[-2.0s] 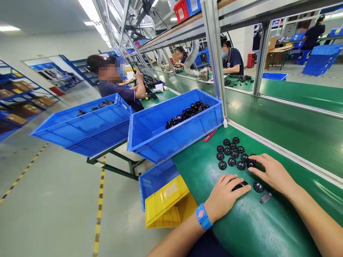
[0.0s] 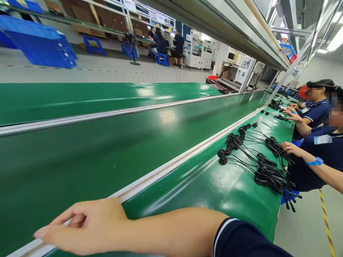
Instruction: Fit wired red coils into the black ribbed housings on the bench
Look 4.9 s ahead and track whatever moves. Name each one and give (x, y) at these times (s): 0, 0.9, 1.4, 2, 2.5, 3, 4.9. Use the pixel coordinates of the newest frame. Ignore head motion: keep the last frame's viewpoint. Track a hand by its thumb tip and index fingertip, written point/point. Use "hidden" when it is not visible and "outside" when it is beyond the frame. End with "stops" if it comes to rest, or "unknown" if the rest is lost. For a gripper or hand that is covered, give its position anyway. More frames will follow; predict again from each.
black ribbed housing: hidden hidden hidden outside outside (242, 244) outside
right hand: (12, 248)/(48, 239) outside/(47, 238) (18, 247)/(43, 239) outside/(85, 251) (136, 201)/(139, 189) outside/(235, 256) outside

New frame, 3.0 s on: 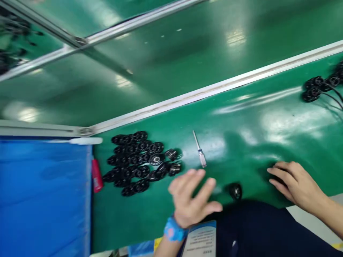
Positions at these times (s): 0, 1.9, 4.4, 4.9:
black ribbed housing: (277, 173) (221, 171) stops
black ribbed housing: (174, 168) (183, 167) (197, 149) (197, 149)
left hand: (217, 202)/(212, 180) (163, 190)/(154, 192) unknown
right hand: (273, 182)/(267, 175) (181, 178)/(181, 172) unknown

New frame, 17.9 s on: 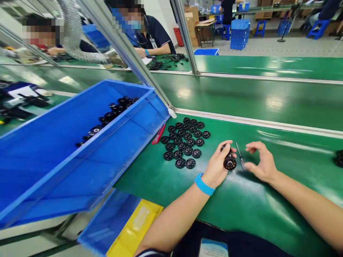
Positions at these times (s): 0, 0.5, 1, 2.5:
black ribbed housing: (230, 163) (220, 151) (220, 164) (214, 183)
black ribbed housing: hidden (242, 150) (234, 163) (227, 155)
left hand: (231, 143)/(232, 143) (226, 147)/(224, 148) (228, 161)/(223, 173) (224, 197)/(216, 167)
right hand: (242, 162)/(243, 148) (237, 158)/(238, 148) (229, 172)/(231, 166) (221, 174)/(226, 169)

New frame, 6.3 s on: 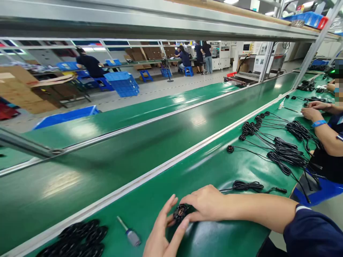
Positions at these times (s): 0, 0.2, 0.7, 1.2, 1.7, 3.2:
red coil with black cable: (182, 213) (188, 222) (180, 230) (181, 238) (187, 242) (190, 253)
left hand: (185, 220)/(177, 199) (193, 230)/(187, 207) (191, 238)/(180, 222) outside/(185, 221) (170, 241)/(199, 232) (175, 238)/(198, 250)
right hand: (178, 227)/(180, 206) (188, 233)/(185, 214) (204, 234)/(191, 213) (205, 226)/(201, 227) (215, 231)/(192, 240) (202, 252)/(192, 251)

